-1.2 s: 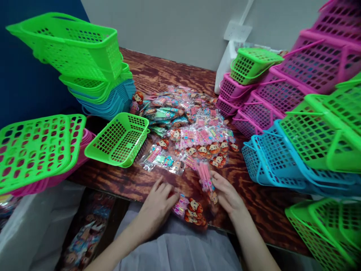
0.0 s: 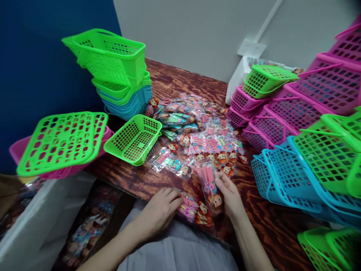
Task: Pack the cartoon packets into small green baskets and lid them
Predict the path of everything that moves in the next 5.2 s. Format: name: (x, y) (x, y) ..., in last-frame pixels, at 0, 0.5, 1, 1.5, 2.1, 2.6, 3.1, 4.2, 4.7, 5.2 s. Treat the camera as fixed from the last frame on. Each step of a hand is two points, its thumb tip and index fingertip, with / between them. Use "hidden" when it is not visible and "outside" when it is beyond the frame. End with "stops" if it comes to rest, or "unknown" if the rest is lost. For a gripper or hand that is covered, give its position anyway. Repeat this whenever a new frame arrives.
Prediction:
bunch of pink cartoon packets: (195, 210) (194, 212) (190, 208) (189, 216) (193, 208) (194, 210) (193, 210) (194, 211) (194, 210) (193, 213)
left hand: (178, 207)/(184, 204) (179, 205)/(187, 192) (180, 207)/(186, 193) (176, 206)/(183, 199) (172, 205)/(186, 191) (172, 208)/(185, 192) (175, 210)/(185, 194) (177, 206)/(186, 190) stops
right hand: (212, 181)/(209, 177) (183, 172)/(182, 176) (166, 150)/(165, 150) (174, 172)/(166, 163) (202, 175)/(202, 164) (209, 149)/(214, 140) (197, 176)/(188, 172) (203, 150)/(212, 142) (203, 162)/(207, 150) (200, 179)/(196, 169)

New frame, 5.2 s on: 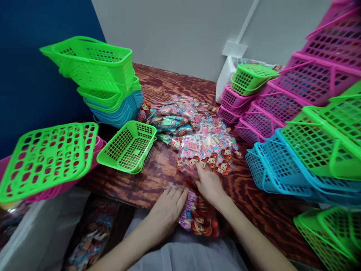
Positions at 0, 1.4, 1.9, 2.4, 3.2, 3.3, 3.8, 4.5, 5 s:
right hand: (199, 179)/(194, 170) (202, 164)/(191, 160) (205, 153)/(205, 153) (191, 171)/(185, 170) (194, 153)/(199, 148) (198, 151)/(200, 148) (188, 152)/(191, 153) (176, 163)/(171, 162) (193, 182)/(183, 166)

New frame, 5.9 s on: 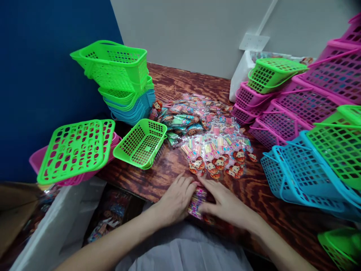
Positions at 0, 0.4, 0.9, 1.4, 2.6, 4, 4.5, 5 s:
small green basket: (140, 144) (140, 144) (140, 144) (140, 144) (140, 144) (140, 144) (148, 143) (164, 156)
bunch of pink cartoon packets: (202, 203) (200, 199) (197, 196) (194, 192) (194, 193) (195, 194) (197, 191) (203, 167)
left hand: (189, 203)/(199, 187) (193, 215)/(202, 183) (174, 196)/(172, 175) (178, 194)/(180, 184) (180, 203)/(183, 205) (184, 201)/(178, 178) (142, 144)/(143, 132) (144, 148)/(141, 137)
right hand: (198, 209)/(194, 180) (201, 203)/(197, 175) (201, 217)/(195, 176) (201, 201)/(191, 177) (198, 206)/(193, 173) (201, 208)/(191, 175) (203, 202)/(192, 175) (201, 169)/(195, 159)

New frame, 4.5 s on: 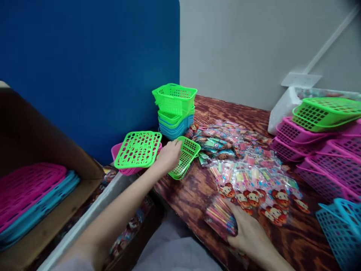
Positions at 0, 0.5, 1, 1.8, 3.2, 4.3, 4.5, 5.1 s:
small green basket: (183, 157) (194, 172) (196, 181) (199, 182) (194, 185) (186, 172) (182, 165) (178, 156)
bunch of pink cartoon packets: (225, 218) (237, 191) (193, 179) (195, 181) (192, 188) (190, 176) (186, 166) (180, 158)
left hand: (181, 155)/(183, 146) (180, 159)/(179, 150) (180, 170)/(175, 157) (181, 173)/(176, 159) (178, 169)/(177, 163) (188, 180)/(188, 170) (181, 168)/(183, 160) (218, 193)/(231, 189)
right hand: (231, 234)/(221, 199) (235, 191)/(228, 182) (189, 184)/(195, 168) (187, 186)/(186, 170) (200, 180)/(197, 178) (201, 170)/(197, 166) (216, 175)/(215, 166) (247, 190)/(253, 178)

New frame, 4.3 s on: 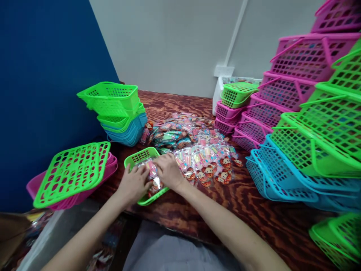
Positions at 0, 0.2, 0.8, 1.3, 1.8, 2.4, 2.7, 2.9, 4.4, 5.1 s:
small green basket: (146, 175) (142, 169) (135, 161) stops
bunch of pink cartoon packets: (151, 178) (147, 169) (138, 163) stops
single red-haired doll packet: hidden hidden (194, 177) (192, 176) (188, 181) (183, 198) (178, 210) (166, 199) hidden hidden
bunch of green cartoon packets: hidden hidden hidden hidden (174, 151) (197, 180) (199, 194) (204, 188) (193, 201) (193, 206)
left hand: (151, 182)/(150, 171) (141, 173)/(143, 163) (181, 182)/(190, 173) (181, 182)/(187, 171) (182, 186)/(182, 176) (169, 203)/(171, 201) (166, 214)/(166, 217) (159, 207)/(157, 211) (183, 211)/(187, 212) (179, 219)/(179, 191)
right hand: (159, 167)/(155, 165) (176, 166)/(174, 158) (203, 168)/(206, 157) (180, 144)/(181, 136) (186, 147)/(180, 141) (206, 180)/(204, 174) (210, 192)/(208, 191) (215, 192)/(208, 189) (207, 200)/(194, 195) (202, 211)/(190, 190)

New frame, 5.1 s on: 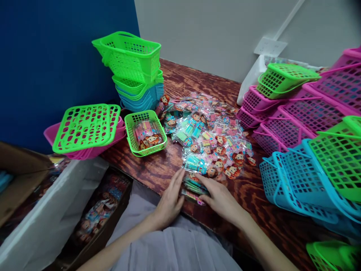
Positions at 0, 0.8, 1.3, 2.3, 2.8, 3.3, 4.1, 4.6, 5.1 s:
bunch of green cartoon packets: (195, 188) (196, 189) (194, 193) (193, 191) (193, 194) (188, 199) (187, 199) (185, 197) (191, 194)
teal cartoon packet: (198, 165) (198, 165) (198, 165) (198, 165) (195, 167) (190, 182) (187, 184) (185, 185) hidden
left hand: (178, 195)/(184, 172) (183, 196)/(183, 170) (180, 197)/(182, 172) (182, 193)/(193, 178) (184, 190)/(186, 192) (176, 193)/(185, 188) (176, 194)/(184, 189) (172, 195)/(184, 186) (178, 188)/(184, 185)
right hand: (203, 195)/(195, 174) (201, 199)/(197, 185) (200, 208)/(197, 185) (199, 200)/(188, 187) (202, 172)/(201, 169) (197, 189)/(192, 174) (194, 191)/(191, 189) (193, 193)/(188, 192) (206, 153)/(202, 149)

